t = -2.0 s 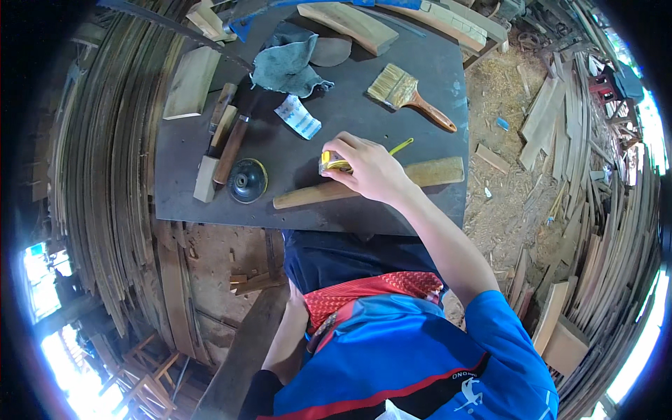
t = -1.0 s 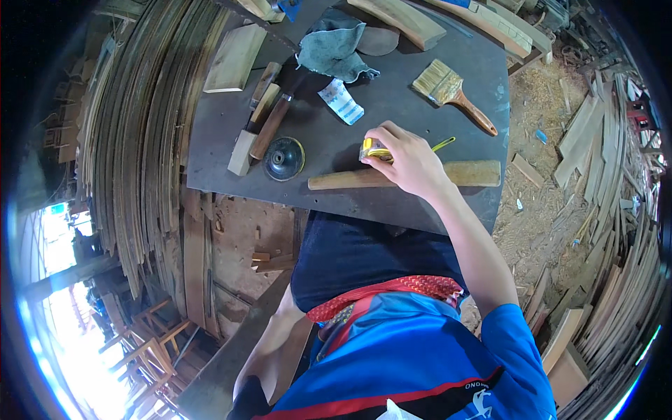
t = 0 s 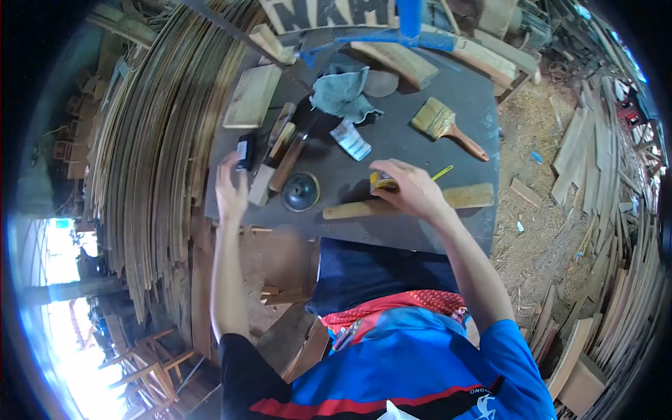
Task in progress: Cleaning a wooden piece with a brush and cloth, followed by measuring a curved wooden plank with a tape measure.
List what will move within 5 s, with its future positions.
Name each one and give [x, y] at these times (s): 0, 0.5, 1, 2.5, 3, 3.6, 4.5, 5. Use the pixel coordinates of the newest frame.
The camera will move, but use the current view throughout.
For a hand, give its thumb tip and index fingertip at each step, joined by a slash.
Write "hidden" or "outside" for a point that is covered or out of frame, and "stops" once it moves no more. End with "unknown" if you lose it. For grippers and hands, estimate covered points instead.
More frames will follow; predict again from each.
yellow and silver tape measure: [383, 182] [482, 174] [414, 218] [521, 183] [510, 185] stops
left hand: [240, 170]/[235, 153] [329, 225]/[334, 218] [400, 218]/[397, 211] [316, 209]/[314, 211] [325, 209]/[321, 212] [325, 207]/[318, 201] [326, 209]/[321, 203] [326, 208]/[325, 204]
right hand: [376, 193]/[375, 170] [469, 183]/[477, 162] [414, 229]/[399, 206] [512, 191]/[522, 161] [506, 189]/[515, 163] [502, 175]/[510, 173] [500, 175]/[509, 174] [503, 189]/[510, 169]

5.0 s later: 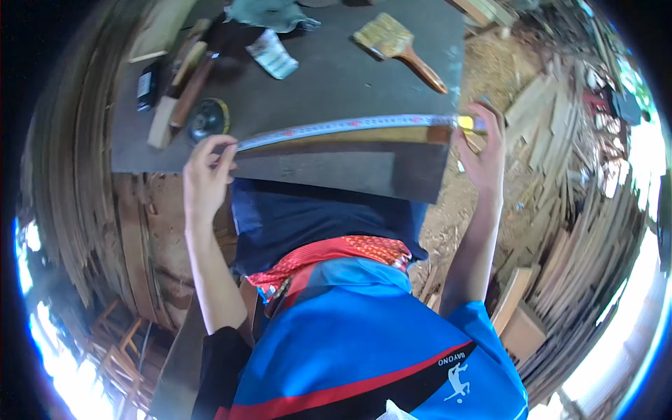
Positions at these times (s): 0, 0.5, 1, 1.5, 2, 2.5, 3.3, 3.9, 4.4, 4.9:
yellow and silver tape measure: [471, 124] [481, 135] [468, 129] [469, 130] [473, 141] [469, 142] [471, 153] [466, 159] [467, 152] [467, 153]
left hand: [233, 145]/[233, 140] [219, 151]/[219, 146] [224, 150]/[221, 145] stops
right hand: [457, 126]/[469, 105] [469, 139]/[479, 120] [455, 137]/[462, 116] [457, 136]/[464, 117] [456, 142]/[469, 129] [451, 142]/[465, 128] [458, 156]/[474, 140] [454, 160]/[468, 143] [457, 156]/[467, 137] [455, 153]/[468, 137]

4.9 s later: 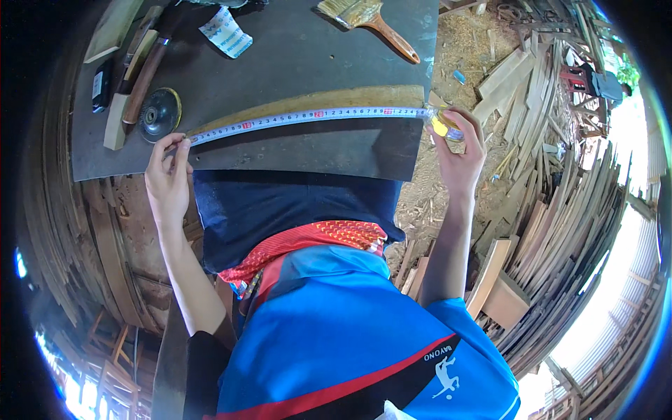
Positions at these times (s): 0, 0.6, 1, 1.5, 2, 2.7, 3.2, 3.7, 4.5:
yellow and silver tape measure: [446, 128] [431, 135] [425, 113] [442, 78] [456, 65] [439, 65] [438, 71] [444, 67] [448, 71]
curved tapered wooden plank: [307, 104] [307, 104] [301, 90] [301, 83] [302, 87] [304, 92] stops
left hand: [184, 142]/[182, 137] [185, 147]/[184, 143] [175, 128]/[173, 126] [181, 124]/[182, 125] [179, 122]/[180, 122] [182, 125]/[184, 118] [187, 124]/[188, 117] [192, 124]/[192, 117] [191, 128]/[189, 114]
right hand: [432, 128]/[447, 111] [419, 143]/[426, 120] [411, 121]/[422, 96] [426, 91]/[439, 63] [443, 74]/[459, 45] [426, 78]/[441, 49] [421, 83]/[439, 61] [429, 81]/[446, 59] [426, 80]/[445, 57]

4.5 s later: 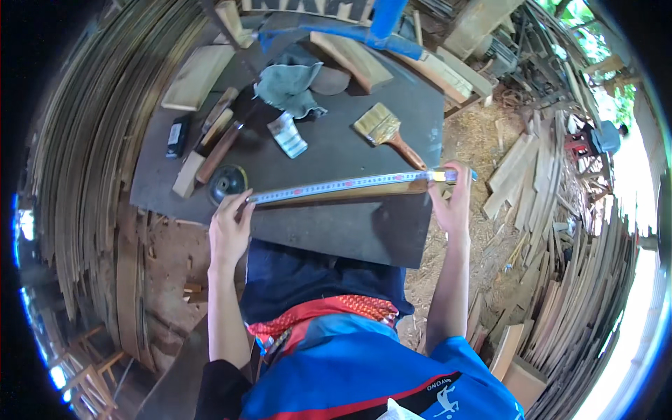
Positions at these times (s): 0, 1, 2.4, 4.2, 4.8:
right hand: [431, 185]/[445, 164] [435, 180]/[451, 163] [436, 188]/[452, 173] [434, 188]/[450, 155] [437, 197]/[455, 174]

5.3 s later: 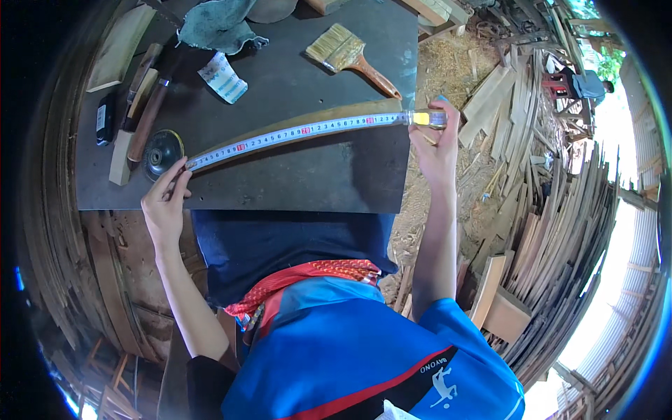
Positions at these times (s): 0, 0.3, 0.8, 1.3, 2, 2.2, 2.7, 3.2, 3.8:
yellow and silver tape measure: [428, 119] [428, 118] [429, 129] [426, 132] [433, 118] [431, 111] [415, 101] [405, 118] [445, 107]
curved tapered wooden plank: [296, 124] [296, 124] [296, 124] [296, 124] [291, 122] [287, 126] [283, 110] [285, 129] [303, 137]
left hand: [186, 175]/[182, 159] [188, 176]/[184, 160] [186, 174]/[181, 160] [185, 178]/[180, 164] [187, 167]/[182, 152] [190, 163]/[184, 147] [189, 161]/[186, 147] [181, 178]/[178, 163] [194, 173]/[192, 158]
right hand: [412, 130]/[430, 103] [413, 128]/[430, 100] [416, 132]/[433, 111] [412, 134]/[429, 118] [418, 120]/[433, 102] [417, 112]/[432, 94] [404, 103]/[417, 83] [394, 138]/[401, 114] [435, 118]/[439, 95]

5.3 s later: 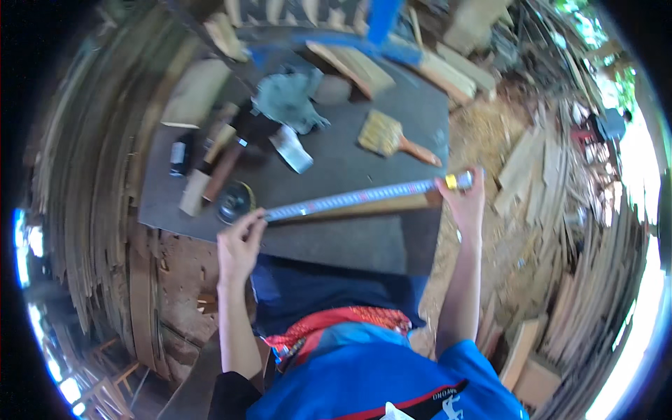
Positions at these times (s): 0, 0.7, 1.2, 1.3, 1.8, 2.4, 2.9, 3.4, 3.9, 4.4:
yellow and silver tape measure: [458, 181] [461, 182] [461, 182] [461, 183] [459, 180] [459, 185] [461, 190] [471, 196] [461, 192] [477, 203]
right hand: [438, 179]/[461, 170] [442, 182]/[463, 170] [443, 181]/[463, 168] [442, 182]/[464, 169] [437, 180]/[460, 168] [437, 184]/[461, 175] [439, 186]/[461, 177] [449, 192]/[471, 185] [438, 192]/[460, 180] [461, 198]/[480, 191]

